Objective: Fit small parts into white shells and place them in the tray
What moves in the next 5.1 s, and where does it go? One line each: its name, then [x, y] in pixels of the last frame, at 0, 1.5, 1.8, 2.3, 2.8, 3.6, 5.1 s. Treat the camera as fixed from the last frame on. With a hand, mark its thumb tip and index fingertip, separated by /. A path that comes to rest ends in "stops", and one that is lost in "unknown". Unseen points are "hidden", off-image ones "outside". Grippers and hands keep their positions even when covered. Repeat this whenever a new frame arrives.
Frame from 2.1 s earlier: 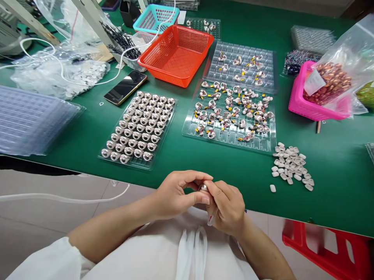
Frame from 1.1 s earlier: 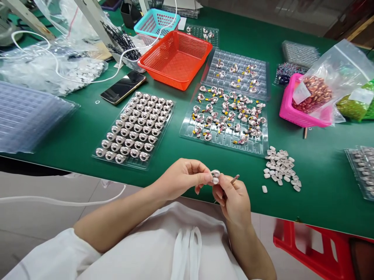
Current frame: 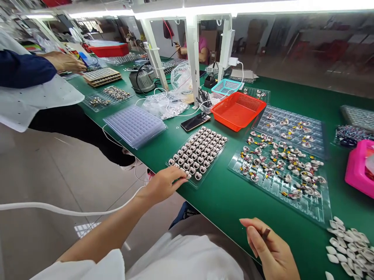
white earbud shell with wired parts: [254, 177] [254, 177] [254, 177] [257, 180] [269, 230] [272, 233] [268, 226]
metal tweezers: [263, 236] [263, 243] [270, 242] [281, 241] [292, 240] [290, 244] [285, 249]
left hand: [186, 179]/[187, 179] [185, 180]/[191, 181] [192, 185]/[199, 183] [242, 192]/[247, 184] [264, 234]/[267, 225] [269, 231]/[268, 228] [267, 229]/[272, 228]
right hand: [250, 229]/[241, 223] [252, 236]/[241, 231] [267, 219]/[258, 214] [260, 182]/[255, 183] [275, 234]/[268, 233] [277, 234]/[267, 235] [268, 234]/[262, 226]

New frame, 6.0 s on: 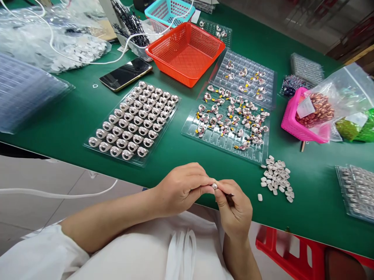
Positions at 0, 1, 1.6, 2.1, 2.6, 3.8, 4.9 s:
white earbud shell with wired parts: [214, 187] [207, 199] [218, 189] [215, 189] [207, 200] [216, 186] [211, 187]
metal tweezers: [229, 199] [227, 207] [237, 197] [231, 200] [228, 211] [231, 196] [228, 198]
left hand: [214, 190]/[219, 188] [211, 207]/[209, 198] [218, 193]/[218, 189] [216, 192]/[221, 192] [211, 208]/[211, 193] [208, 199]/[210, 200] [220, 195]/[220, 187]
right hand: [217, 192]/[214, 188] [210, 199]/[205, 200] [220, 191]/[216, 188] [217, 193]/[214, 189] [212, 202]/[204, 201] [222, 190]/[217, 187] [218, 195]/[218, 191]

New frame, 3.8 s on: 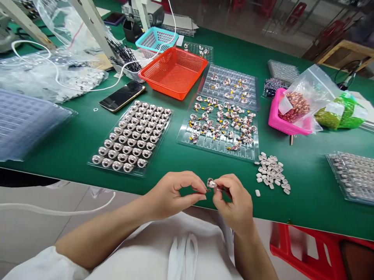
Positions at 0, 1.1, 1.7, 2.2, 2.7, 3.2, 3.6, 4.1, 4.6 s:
white earbud shell with wired parts: [211, 184] [206, 186] [208, 188] [208, 188] [204, 185] [205, 186] [206, 185] [206, 185] [204, 191]
metal tweezers: [226, 192] [223, 194] [227, 192] [225, 190] [221, 188] [225, 193] [223, 192] [223, 191] [221, 186]
left hand: [205, 197]/[206, 198] [214, 191]/[214, 184] [210, 191]/[211, 183] [209, 190]/[212, 186] [205, 183]/[208, 182] [205, 183]/[210, 181] [207, 184]/[213, 179] [213, 185]/[210, 183] [211, 194]/[208, 192]
right hand: [217, 188]/[212, 185] [214, 193]/[213, 188] [218, 187]/[214, 185] [215, 186]/[211, 186] [211, 188]/[209, 191] [212, 189]/[211, 191] [212, 189]/[211, 188] [212, 189]/[210, 187] [210, 195]/[206, 195]

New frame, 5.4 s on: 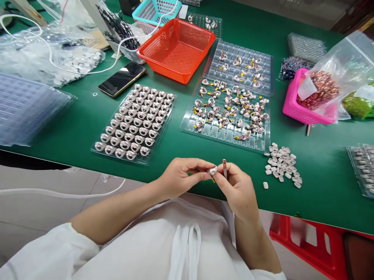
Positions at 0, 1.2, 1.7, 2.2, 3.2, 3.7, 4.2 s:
white earbud shell with wired parts: [213, 171] [213, 168] [210, 168] [209, 170] [206, 180] [207, 176] [205, 167]
metal tweezers: [225, 170] [223, 167] [223, 173] [223, 185] [213, 197] [252, 184] [253, 191]
left hand: [212, 176]/[215, 169] [208, 172]/[215, 172] [207, 173]/[211, 172] [210, 177]/[209, 169] [212, 183]/[211, 183] [214, 175]/[214, 172] [211, 168]/[211, 163]
right hand: [215, 171]/[213, 175] [212, 168]/[210, 172] [213, 172]/[208, 174] [215, 180]/[208, 180] [216, 189]/[203, 185] [243, 178]/[231, 171] [236, 182]/[230, 169]

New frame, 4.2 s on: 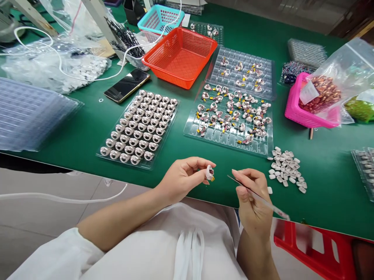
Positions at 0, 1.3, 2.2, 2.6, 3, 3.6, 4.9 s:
metal tweezers: [258, 198] [245, 194] [243, 205] [246, 197] [244, 185] [243, 186] [254, 192]
left hand: [215, 174]/[215, 168] [217, 172]/[215, 168] [214, 176]/[216, 169] [211, 176]/[215, 170] [213, 176]/[216, 169] [215, 179]/[216, 173] [216, 176]/[215, 177]
right hand: [240, 187]/[234, 175] [231, 188]/[229, 181] [226, 197]/[223, 191] [231, 192]/[232, 186] [234, 182]/[231, 178] [236, 184]/[234, 180] [244, 186]/[237, 187]

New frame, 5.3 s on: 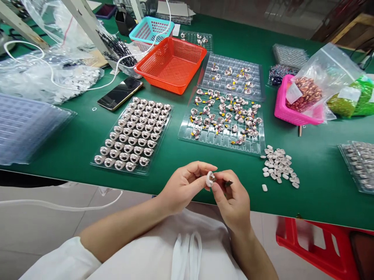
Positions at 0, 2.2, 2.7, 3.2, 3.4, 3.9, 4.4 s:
white earbud shell with wired parts: [210, 179] hidden hidden [235, 191] [233, 191] [218, 184] [215, 183]
metal tweezers: [227, 185] hidden hidden [245, 182] [248, 185] [235, 175] [232, 173]

